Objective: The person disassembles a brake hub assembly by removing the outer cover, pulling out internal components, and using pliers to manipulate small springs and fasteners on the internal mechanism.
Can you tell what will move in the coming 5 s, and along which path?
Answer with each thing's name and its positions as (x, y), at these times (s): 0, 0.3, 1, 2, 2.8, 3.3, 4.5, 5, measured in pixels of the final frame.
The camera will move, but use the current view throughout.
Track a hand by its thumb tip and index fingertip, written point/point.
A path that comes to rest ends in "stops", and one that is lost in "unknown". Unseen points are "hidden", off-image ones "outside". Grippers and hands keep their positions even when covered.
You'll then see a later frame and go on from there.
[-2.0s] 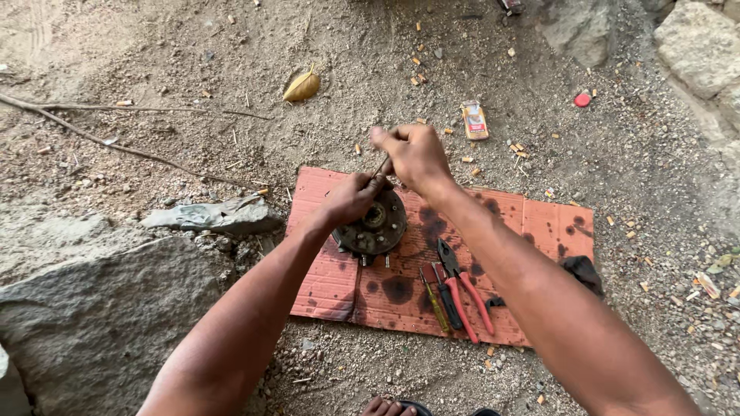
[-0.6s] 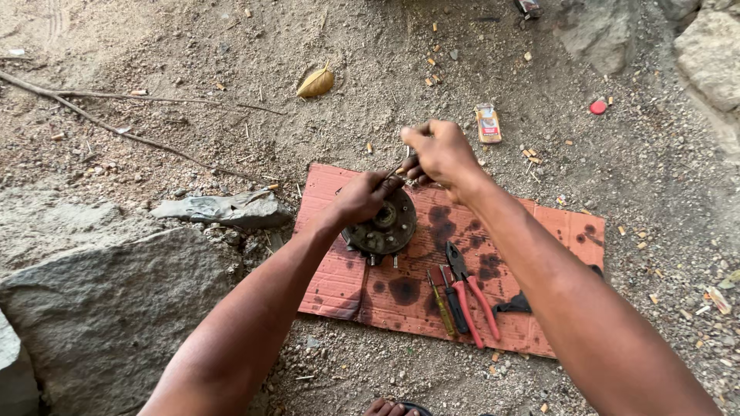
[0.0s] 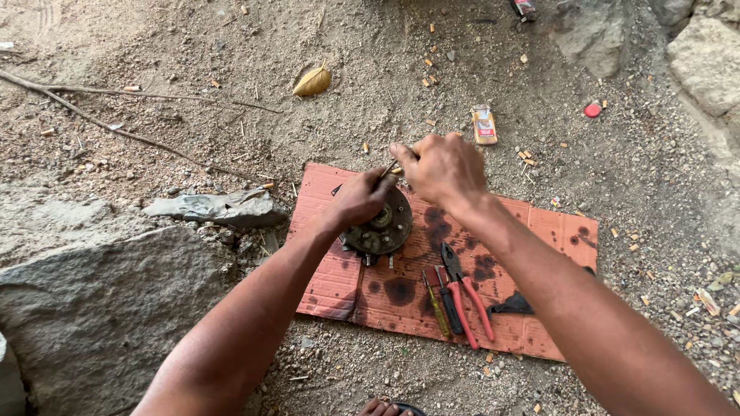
left hand: (399, 185)/(388, 187) (408, 247)/(375, 159) (390, 259)/(364, 169) stops
right hand: (397, 147)/(426, 178) (400, 148)/(406, 156) (391, 136)/(397, 170) (385, 147)/(399, 176) (380, 145)/(407, 170) (400, 142)/(391, 146) (393, 130)/(400, 164) (404, 153)/(394, 158)

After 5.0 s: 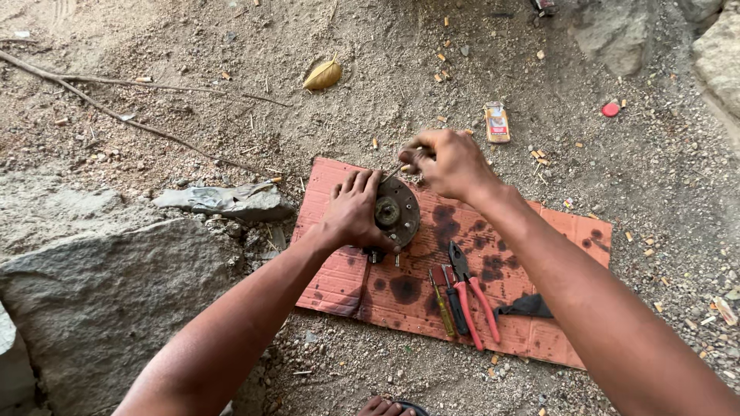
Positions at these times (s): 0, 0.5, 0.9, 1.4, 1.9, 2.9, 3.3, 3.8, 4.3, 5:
round dark metal hub assembly: (385, 214) (384, 215) (385, 214) (384, 214) (383, 214) (384, 213) (383, 215) (361, 228) stops
L-shaped metal hex key: (397, 170) (397, 170) (392, 171) (393, 170) (394, 168) (386, 173) (422, 197) (460, 223) (494, 245) (494, 245)
left hand: (392, 254)/(375, 168) (393, 254)/(373, 168) (394, 255)/(374, 169) (394, 255)/(376, 168) (392, 258)/(373, 169) (394, 257)/(373, 166) (394, 258)/(373, 169) (390, 245)/(331, 195) (378, 243)/(345, 216) (374, 255)/(383, 180)
right hand: (413, 151)/(402, 156) (429, 143)/(408, 145) (403, 145)/(391, 146) (397, 135)/(410, 168) (408, 132)/(397, 136) (392, 144)/(418, 176) (441, 141)/(468, 176) (458, 233)/(475, 239) (398, 228)/(406, 234) (396, 225)/(384, 205)

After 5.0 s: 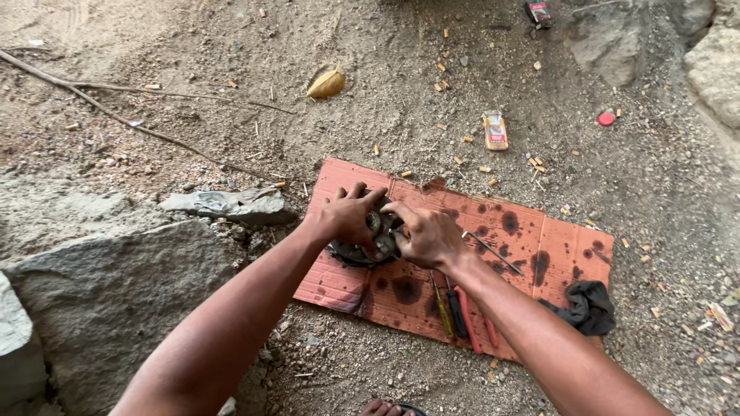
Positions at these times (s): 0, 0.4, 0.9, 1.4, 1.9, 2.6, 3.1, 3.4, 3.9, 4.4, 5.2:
right hand: (397, 231)/(384, 211) (392, 230)/(383, 206) (393, 227)/(386, 203) (393, 227)/(389, 183) (393, 228)/(391, 208) (388, 229)/(409, 233) (395, 224)/(411, 233) (395, 225)/(393, 221) (398, 223)/(406, 239) stops

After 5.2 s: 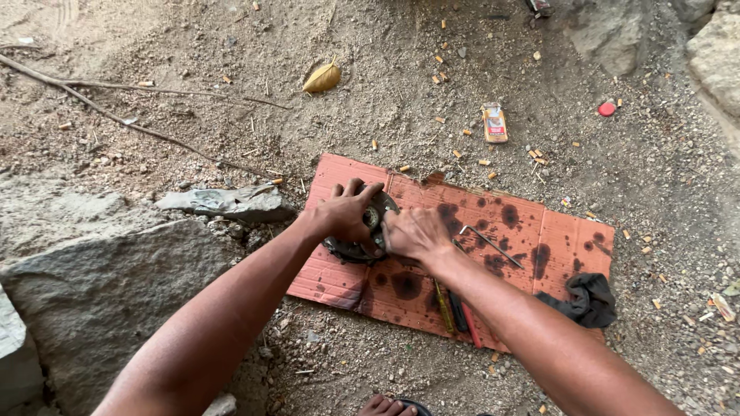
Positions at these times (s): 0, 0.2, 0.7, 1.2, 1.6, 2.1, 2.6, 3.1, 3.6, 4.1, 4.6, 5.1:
red-handled pliers: (471, 320) (471, 320) (471, 320) (471, 320) (471, 320) (471, 320) (471, 320) (471, 320) (471, 320) (471, 320) (466, 290) (470, 270)
right hand: (397, 221)/(407, 232) (393, 223)/(400, 221) (391, 223)/(402, 224) (391, 223)/(401, 224) (394, 221)/(405, 236) (401, 228)/(406, 240) (393, 222)/(403, 232) (396, 221)/(392, 215) (395, 223)/(399, 222) (395, 234)/(406, 233) (479, 309)/(485, 308) (482, 286)/(474, 274)

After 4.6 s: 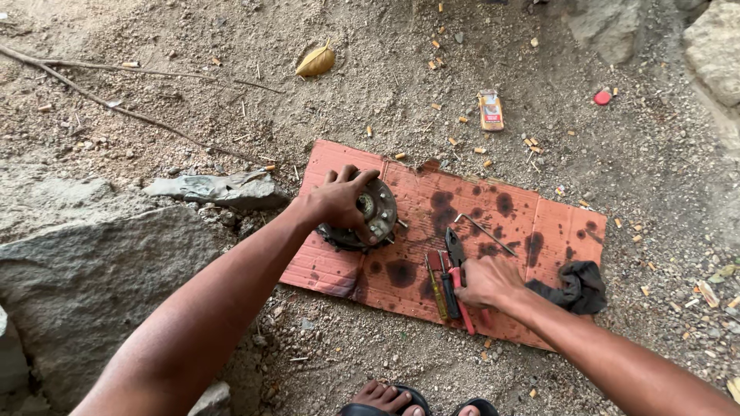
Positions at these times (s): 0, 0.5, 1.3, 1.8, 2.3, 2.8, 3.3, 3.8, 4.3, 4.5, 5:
red-handled pliers: (460, 273) (465, 251) (419, 207) (416, 206) (414, 218) (413, 221) (414, 214) (415, 219) (407, 237) (409, 232) (417, 209)
right hand: (473, 293)/(479, 292) (476, 270)/(468, 259) (438, 217)/(428, 205) (436, 212)/(427, 203) (427, 226)/(428, 224) (430, 232)/(422, 228) (427, 220)/(420, 215) (424, 231)/(426, 224) (414, 257)/(414, 249) (426, 252)/(415, 240) (426, 222)/(434, 218)

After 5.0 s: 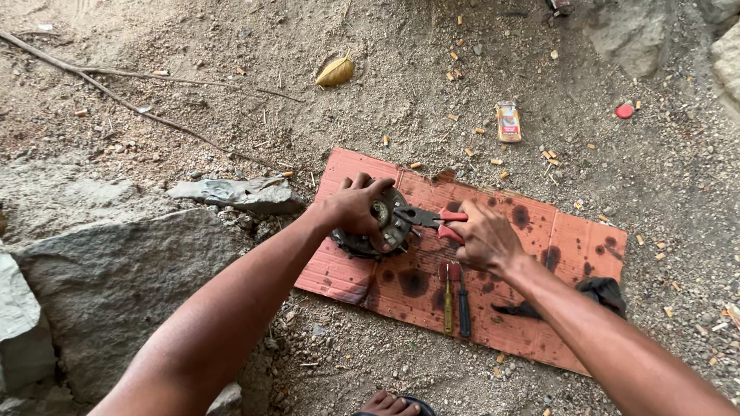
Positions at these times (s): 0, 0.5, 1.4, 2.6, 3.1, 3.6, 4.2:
red-handled pliers: (435, 221) (437, 226) (424, 246) (434, 227) (423, 250) (432, 224) (433, 232)
left hand: (382, 253)/(394, 181) (385, 253)/(393, 180) (383, 251)/(393, 177) (385, 235)/(394, 178) stops
right hand: (443, 233)/(451, 230) (462, 246)/(449, 230) (439, 272)/(432, 262) (445, 241)/(444, 229) (431, 270)/(437, 271) (445, 229)/(443, 217) (444, 241)/(439, 236)

